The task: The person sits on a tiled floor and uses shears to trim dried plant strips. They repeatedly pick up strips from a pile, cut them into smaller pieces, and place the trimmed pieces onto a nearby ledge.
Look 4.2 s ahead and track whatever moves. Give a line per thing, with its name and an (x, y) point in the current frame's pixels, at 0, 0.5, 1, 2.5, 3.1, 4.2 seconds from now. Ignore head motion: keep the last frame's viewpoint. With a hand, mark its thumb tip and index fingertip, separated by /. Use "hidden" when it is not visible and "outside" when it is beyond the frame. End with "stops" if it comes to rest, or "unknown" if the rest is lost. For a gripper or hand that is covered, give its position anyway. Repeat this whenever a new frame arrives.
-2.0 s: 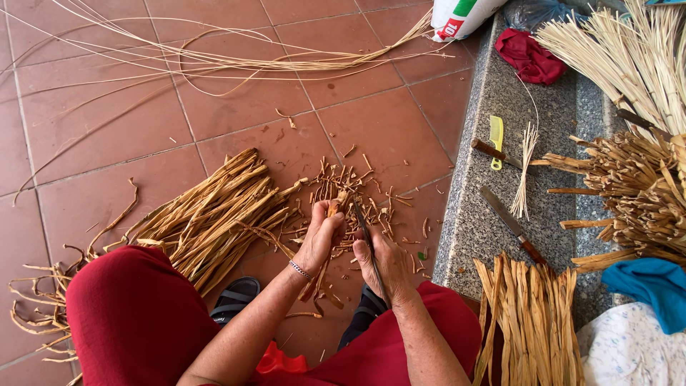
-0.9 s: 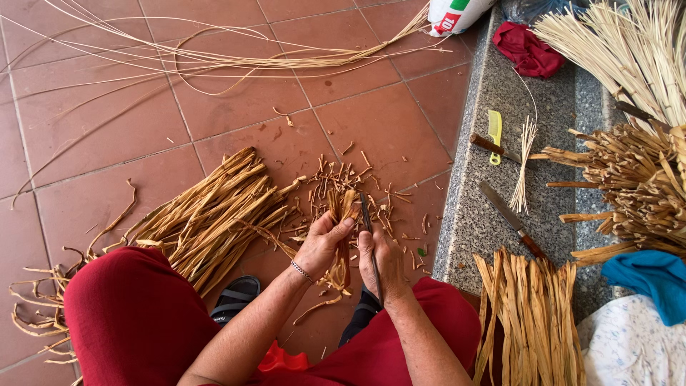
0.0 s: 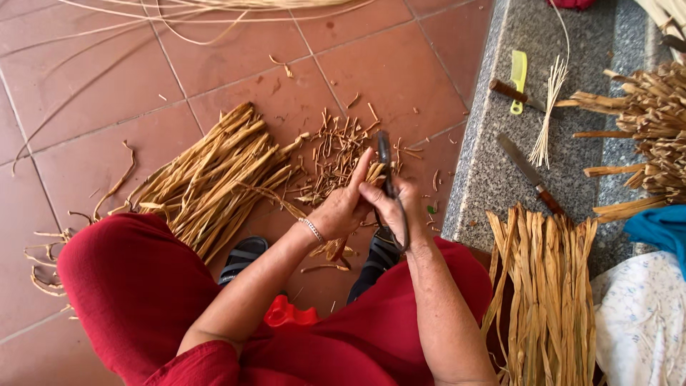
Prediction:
black metal shears: (390, 188) (477, 178) (440, 246) (377, 184) (451, 181) (370, 180)
bunch of dried tan plant strips: (371, 180) (415, 171) (355, 236) (337, 161) (311, 155) (297, 148)
left hand: (368, 206)/(362, 150) (324, 191)/(314, 170) (320, 166)/(338, 172) (349, 175)/(350, 160) (322, 167)/(317, 157) (303, 158)/(309, 160)
right hand: (364, 186)/(373, 193) (459, 159)/(450, 162) (421, 264)/(407, 267) (362, 189)/(376, 168) (490, 167)/(448, 161) (383, 171)/(352, 181)

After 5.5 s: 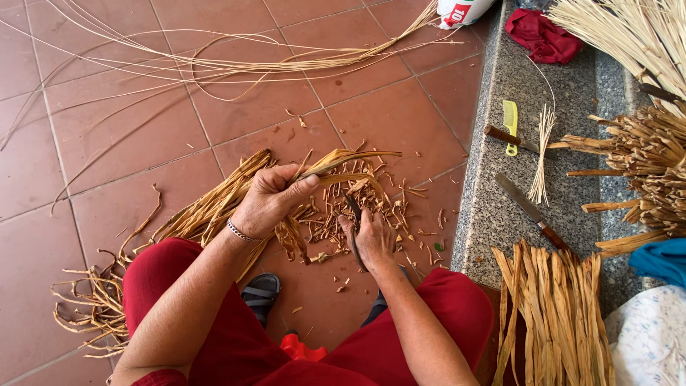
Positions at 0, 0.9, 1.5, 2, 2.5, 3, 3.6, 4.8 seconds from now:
black metal shears: (356, 221) (380, 225) (379, 224) (380, 252) (395, 221) (402, 216) outside hidden
bunch of dried tan plant strips: (305, 177) (294, 165) (319, 178) (348, 180) (359, 192) (390, 186) outside hidden
left hand: (314, 180)/(325, 182) (300, 167)/(310, 172) (327, 188)/(337, 182) (355, 190)/(365, 180) (360, 206)/(371, 191) (370, 235)/(382, 185) (373, 219)/(382, 195) (238, 222)/(235, 216)
right hand: (341, 219)/(364, 214) (357, 236)/(390, 224) (362, 224)/(387, 222) (367, 246)/(389, 252) (384, 216)/(379, 212) (388, 207)/(387, 218) outside unknown

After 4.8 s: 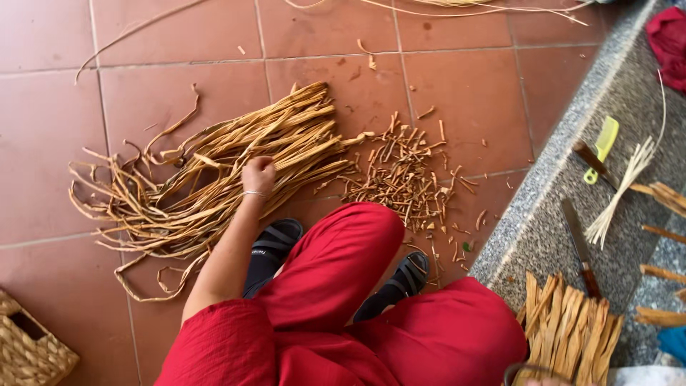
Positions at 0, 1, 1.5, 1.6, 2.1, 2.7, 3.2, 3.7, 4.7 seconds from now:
black metal shears: hidden (466, 215) (454, 210) (455, 206) (456, 201) (452, 206) (447, 211) (445, 212) (431, 203)
bunch of dried tan plant strips: hidden (288, 153) (386, 145) (411, 169) (420, 195) (418, 197) (415, 199) (415, 187) (409, 168)
left hand: (275, 157)/(273, 149) (277, 172)/(271, 170) (364, 170)/(373, 166) (389, 189)/(405, 169) (382, 223)/(409, 192) (399, 213)/(409, 198) (370, 212)/(392, 189) (402, 192)/(410, 177) (404, 183)/(409, 172)

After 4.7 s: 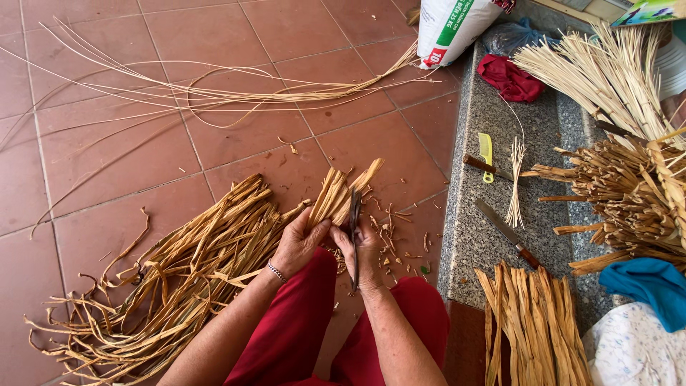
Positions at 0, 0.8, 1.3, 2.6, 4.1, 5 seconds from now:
black metal shears: (354, 231) (367, 224) (365, 226) (362, 230) (366, 231) (357, 236)
bunch of dried tan plant strips: (327, 209) (328, 214) (315, 214) (308, 217) (314, 219) (323, 218)
left hand: (327, 223)/(330, 213) (328, 229)/(333, 228) (327, 232)/(325, 216) (317, 231)/(317, 229) (330, 233)/(327, 223) (328, 228)/(326, 222)
right hand: (336, 226)/(339, 218) (347, 219)/(349, 215) (354, 219)/(349, 209) (364, 222)/(344, 234) (368, 224)/(348, 233) (351, 226)/(348, 226)

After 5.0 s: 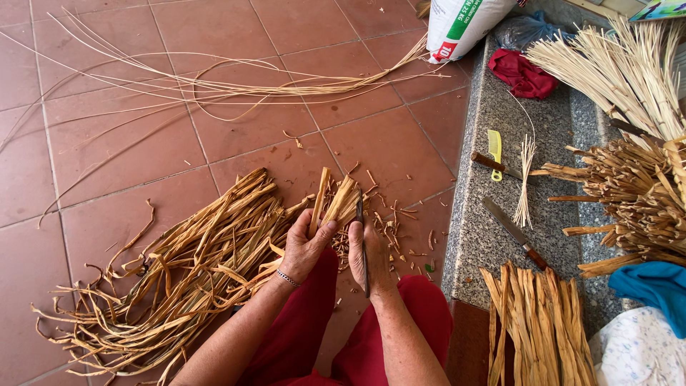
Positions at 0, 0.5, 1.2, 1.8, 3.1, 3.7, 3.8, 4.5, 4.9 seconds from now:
black metal shears: (361, 234) (379, 228) (367, 234) (368, 232) (368, 233) (396, 228) (388, 229) (402, 229) (422, 243)
bunch of dried tan plant strips: (327, 214) (324, 213) (334, 216) (337, 216) (341, 226) (334, 219) (334, 220) (331, 232) (325, 205)
left hand: (332, 224)/(330, 219) (330, 221)/(325, 216) (335, 226)/(334, 225) (337, 225)/(337, 224) (340, 229)/(342, 235) (325, 216)/(331, 206) (324, 213)/(327, 199) (333, 248)/(354, 242) (283, 163)/(292, 165)
right hand: (355, 223)/(353, 223) (375, 221)/(357, 226) (358, 223)/(353, 217) (367, 222)/(355, 233) (362, 225)/(362, 224) (390, 215)/(375, 219) (379, 219)/(368, 219) (398, 209)/(390, 210) (410, 226)/(404, 233)

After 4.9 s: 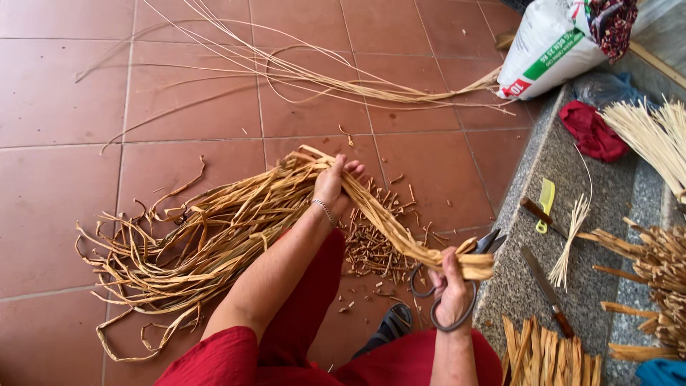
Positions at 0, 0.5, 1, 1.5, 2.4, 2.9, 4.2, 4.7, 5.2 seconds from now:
black metal shears: (461, 274) (434, 298) (429, 272) (392, 249) (422, 250) (395, 247) (421, 248) (404, 255) (404, 247)
bunch of dried tan plant strips: (370, 209) (348, 217) (367, 182) (359, 209) (358, 215) (349, 218) (347, 244) (329, 202) (325, 206)
left hand: (337, 157)/(345, 162) (330, 131)/(343, 141) (366, 186)/(371, 193) (370, 207)/(370, 221) (366, 207)/(375, 220) (358, 203)/(346, 233) (356, 240)/(340, 263) (345, 201)/(333, 216) (334, 209)/(309, 224)
right hand: (454, 255)/(444, 260) (423, 284)/(421, 279) (423, 268)/(414, 249) (386, 243)/(378, 232) (432, 242)/(405, 240) (410, 239)/(377, 236) (419, 238)/(409, 234) (409, 244)/(385, 249) (428, 239)/(389, 231)

